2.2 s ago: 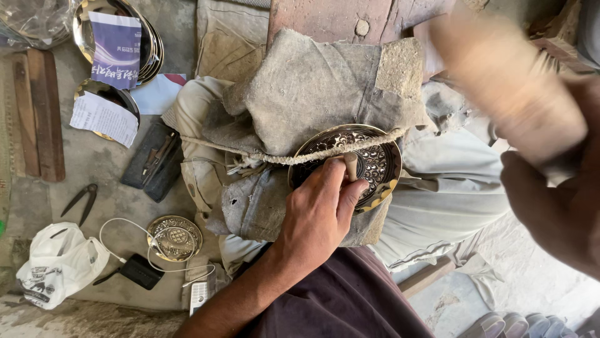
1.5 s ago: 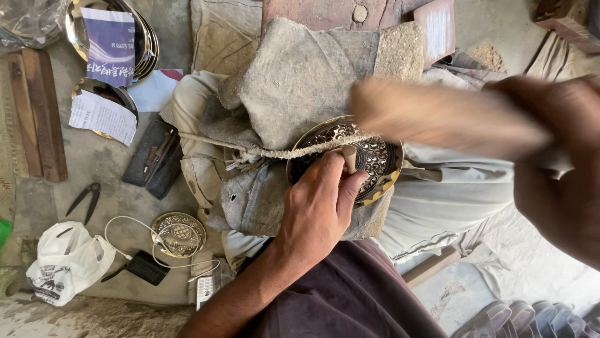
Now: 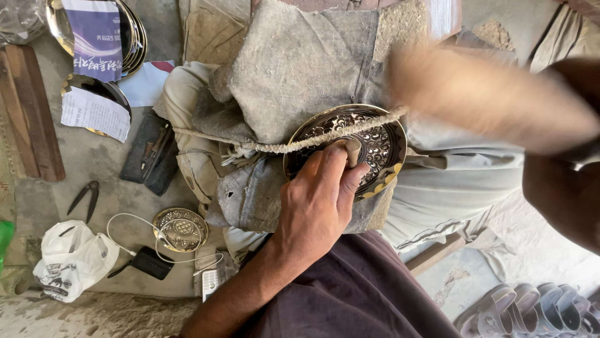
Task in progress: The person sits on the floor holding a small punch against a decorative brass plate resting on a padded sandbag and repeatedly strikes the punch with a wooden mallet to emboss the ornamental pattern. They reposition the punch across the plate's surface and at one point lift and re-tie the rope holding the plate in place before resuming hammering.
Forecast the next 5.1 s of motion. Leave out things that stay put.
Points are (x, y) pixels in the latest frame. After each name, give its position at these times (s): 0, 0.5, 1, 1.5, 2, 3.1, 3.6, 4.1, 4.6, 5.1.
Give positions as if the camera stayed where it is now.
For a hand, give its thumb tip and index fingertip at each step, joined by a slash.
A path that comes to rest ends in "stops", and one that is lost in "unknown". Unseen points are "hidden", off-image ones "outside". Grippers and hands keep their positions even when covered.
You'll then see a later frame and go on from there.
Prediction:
wooden mallet stick: (497, 101) (463, 147) (454, 150) (486, 124) (462, 120) (464, 115) (468, 114) (493, 117) (526, 112) (369, 151)
small wooden-handled punch: (352, 152) (354, 154) (355, 155) (358, 152) (359, 153) (365, 145) (367, 146) (369, 145) (317, 177) (319, 166)
left hand: (364, 169)/(351, 152) (364, 168)/(351, 150) (362, 168)/(352, 152) (367, 171)/(357, 150) (368, 170)/(356, 149) (370, 167)/(359, 143) (370, 165)/(363, 141) (369, 165)/(367, 135) (347, 176)/(329, 171) (345, 168)/(330, 171)
right hand: (528, 141)/(509, 107) (549, 158)/(516, 115) (524, 164)/(516, 124) (529, 156)/(525, 112) (528, 132)/(515, 87) (520, 125)/(517, 94) (520, 137)/(509, 111) (515, 154)/(522, 118) (542, 182)/(573, 100) (468, 140)/(421, 89)

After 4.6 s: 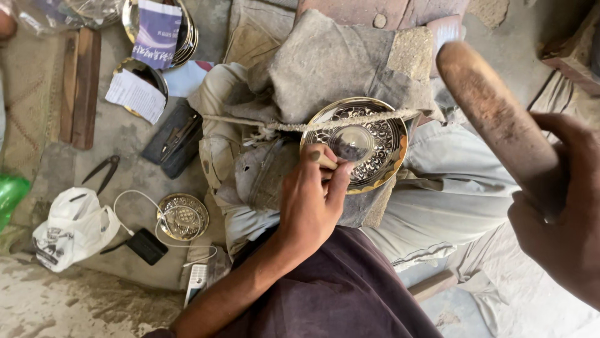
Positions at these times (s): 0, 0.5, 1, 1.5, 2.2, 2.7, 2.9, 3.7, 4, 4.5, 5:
wooden mallet stick: (506, 127) (373, 126) (392, 119) (373, 106) (371, 109) (403, 121) (399, 127) (412, 128) (390, 113) (391, 124) (398, 135)
small wooden-handled punch: (324, 161) (327, 155) (331, 159) (328, 155) (328, 157) (333, 158) (333, 158) (336, 159) (334, 153) (338, 157) (348, 153)
right hand: (519, 190)/(542, 117) (452, 122)/(417, 76) (454, 105)/(410, 77) (451, 110)/(421, 85) (459, 118)/(425, 84) (489, 122)/(455, 62) (459, 108)/(434, 58) (480, 116)/(444, 80) (476, 119)/(447, 90) (473, 127)/(447, 91) (474, 136)/(453, 97)

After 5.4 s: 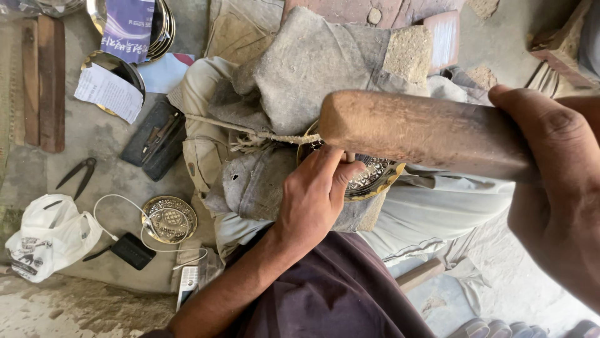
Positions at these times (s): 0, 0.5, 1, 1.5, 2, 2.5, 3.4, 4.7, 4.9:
wooden mallet stick: (433, 134) (422, 127) (428, 122) (435, 123) (438, 152) (455, 121) (439, 129) (424, 125) (509, 63)
small wooden-handled punch: (350, 157) (342, 153) (342, 151) (343, 150) (345, 150) (348, 151) (351, 153) (341, 153) (340, 149)
left hand: (364, 166)/(351, 149) (357, 166)/(345, 151) (355, 165)/(342, 149) (357, 165)/(345, 154) (356, 163)/(346, 155) (361, 168)/(347, 162) (360, 166)/(349, 152) (352, 164)/(339, 156) (354, 164)/(340, 158)
right hand: (518, 131)/(506, 91) (500, 141)/(477, 111) (513, 140)/(477, 108) (509, 141)/(492, 95) (505, 154)/(484, 115) (538, 150)/(519, 90) (515, 132)/(500, 86) (489, 109)/(483, 72) (475, 112)/(469, 69)

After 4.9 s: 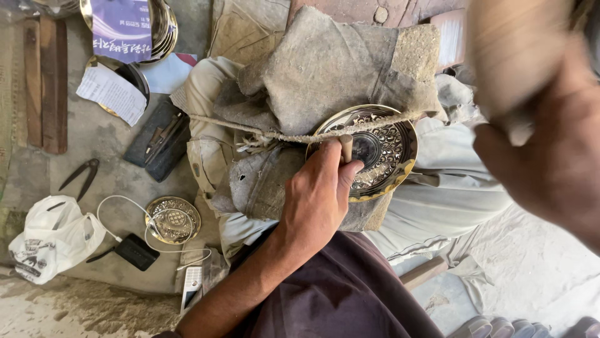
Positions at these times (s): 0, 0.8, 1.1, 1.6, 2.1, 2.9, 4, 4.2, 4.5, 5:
wooden mallet stick: (517, 61) (437, 116) (447, 106) (487, 132) (496, 184) (480, 205) (465, 128) (501, 89) (452, 132) (505, 97)
small wooden-handled punch: (347, 148) (350, 150) (349, 149) (319, 164) (159, 180) hidden (365, 146) (364, 147) (367, 149) (369, 150)
left hand: (361, 163)/(347, 157) (362, 165)/(348, 154) (361, 167)/(348, 159) (328, 179)/(322, 171) (172, 183)/(162, 182) unknown
right hand: (484, 111)/(478, 67) (495, 118)/(487, 72) (494, 124)/(486, 85) (499, 171)/(500, 141) (449, 195)/(467, 185) (450, 204)/(475, 198) (516, 139)/(507, 110) (503, 146)/(523, 94) (514, 134)/(506, 93) (518, 145)/(522, 94)

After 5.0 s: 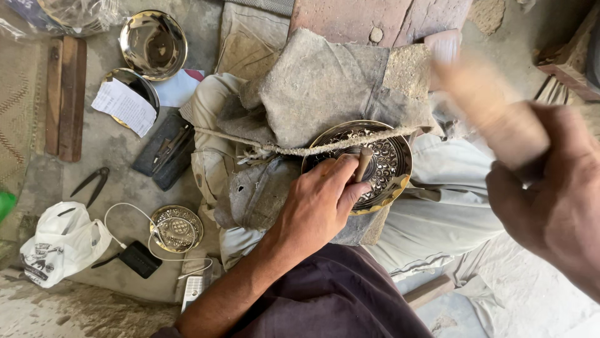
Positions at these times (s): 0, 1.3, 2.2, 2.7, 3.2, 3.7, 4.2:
wooden mallet stick: (495, 115) (513, 105) (501, 115) (498, 110) (459, 137) (451, 159) (475, 143)
right hand: (510, 162)/(511, 112) (505, 166)/(486, 134) (478, 156)/(485, 143) (483, 161)/(480, 138) (479, 166)/(487, 136) (494, 174)/(492, 139) (506, 177)/(511, 135)

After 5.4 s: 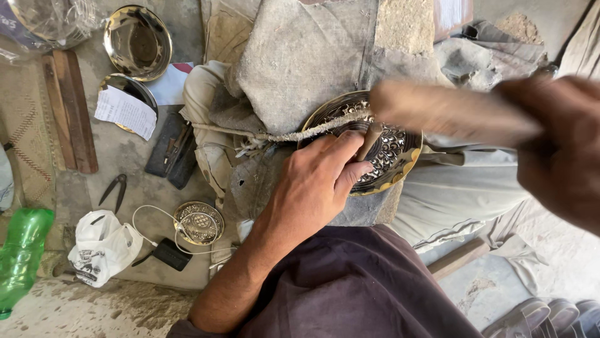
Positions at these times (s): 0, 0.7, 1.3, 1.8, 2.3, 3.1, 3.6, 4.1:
wooden mallet stick: (464, 115) (474, 122) (481, 89) (490, 83) (503, 84) (498, 190) (511, 182) (549, 67)
small wooden-handled punch: (369, 141) (371, 143) (366, 141) (366, 138) (368, 136) (240, 180) (352, 130) (355, 129)
left hand: (371, 167)/(361, 144) (370, 165)/(365, 141) (366, 166)/(357, 143) (367, 166)/(356, 140) (367, 163)/(357, 139) (264, 189)/(256, 184) (367, 152)/(356, 129) (362, 150)/(347, 127)
right hand: (521, 139)/(510, 98) (518, 145)/(507, 115) (505, 124)/(505, 103) (500, 121)/(508, 108) (519, 147)/(501, 107) (467, 192)/(487, 189) (476, 196)/(503, 178) (550, 138)/outside

